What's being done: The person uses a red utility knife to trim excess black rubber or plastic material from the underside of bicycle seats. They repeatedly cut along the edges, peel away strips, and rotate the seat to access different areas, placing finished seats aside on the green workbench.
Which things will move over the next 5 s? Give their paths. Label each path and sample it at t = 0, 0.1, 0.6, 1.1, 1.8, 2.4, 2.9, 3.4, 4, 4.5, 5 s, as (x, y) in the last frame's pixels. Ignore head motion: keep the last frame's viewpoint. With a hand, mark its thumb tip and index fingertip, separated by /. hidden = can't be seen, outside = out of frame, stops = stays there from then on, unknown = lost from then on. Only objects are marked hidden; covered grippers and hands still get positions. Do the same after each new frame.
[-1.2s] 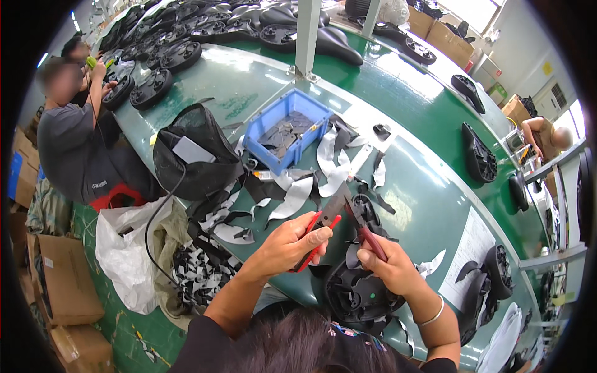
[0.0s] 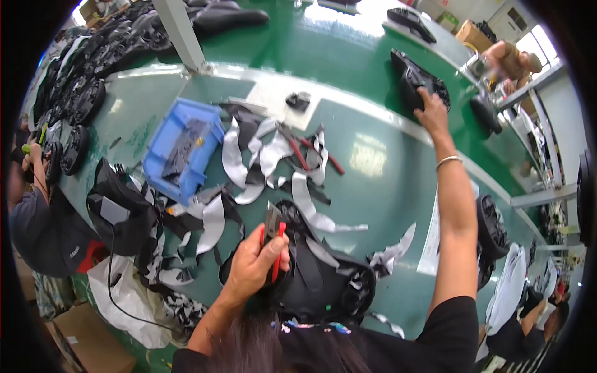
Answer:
red utility knife: (273, 238) (269, 238) (388, 267) (386, 294) (378, 304) (386, 295) (394, 288) (389, 287) (384, 297) stops
black bicycle seat: (312, 275) (312, 275) (312, 275) (317, 281) (319, 292) (322, 282) (320, 279) (324, 287) (339, 306) (339, 306) (333, 294)
black bicycle seat: (420, 84) (419, 98) (447, 198) stops
black and white trim strip: hidden hidden hidden hidden (354, 294) (368, 291) (363, 288) (348, 302) (379, 273) (324, 230) (325, 220)
left hand: (277, 238)/(281, 241) (276, 238)/(281, 240) (376, 276)/(381, 243) (357, 279)/(335, 276) (339, 298)/(316, 291) (362, 328)/(351, 320) (339, 315)/(342, 310) (327, 326)/(323, 319) (381, 260)/(378, 274) (316, 208)/(321, 243) (346, 253)/(332, 242)
right hand: (414, 109)/(415, 89) (421, 121)/(425, 100) (382, 283)/(394, 240) (380, 304)/(400, 281) (379, 318)/(388, 296) (385, 308)/(395, 286) (400, 301)/(393, 280) (398, 300)/(391, 281) (385, 317)/(393, 295) stops

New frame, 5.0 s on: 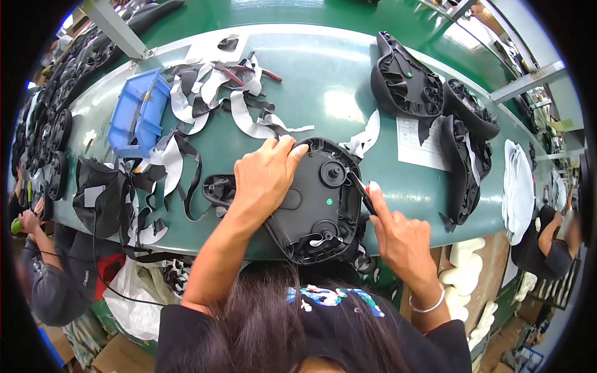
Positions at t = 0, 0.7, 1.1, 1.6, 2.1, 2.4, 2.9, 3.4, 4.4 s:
red utility knife: (366, 196) (378, 146) (356, 170) (348, 144) (384, 172) (394, 171) (355, 179) (374, 221) outside
black bicycle seat: (303, 200) (276, 185) (276, 183) (293, 197) (308, 199) (311, 173) (286, 154) (300, 179) outside
left hand: (302, 148)/(288, 145) (282, 147)/(268, 126) (317, 152)/(310, 151) (257, 139)/(266, 150) (246, 164)/(226, 158) (301, 200)/(284, 173) (269, 173)/(251, 151) (327, 225)/(280, 181) (313, 105)/(308, 107)
right hand: (378, 220)/(374, 185) (358, 159)/(362, 133) (359, 185)/(355, 158) (359, 156)/(340, 131) (388, 187)/(381, 159) (391, 184)/(390, 155) (356, 201)/(363, 165) (368, 233)/(386, 198) outside

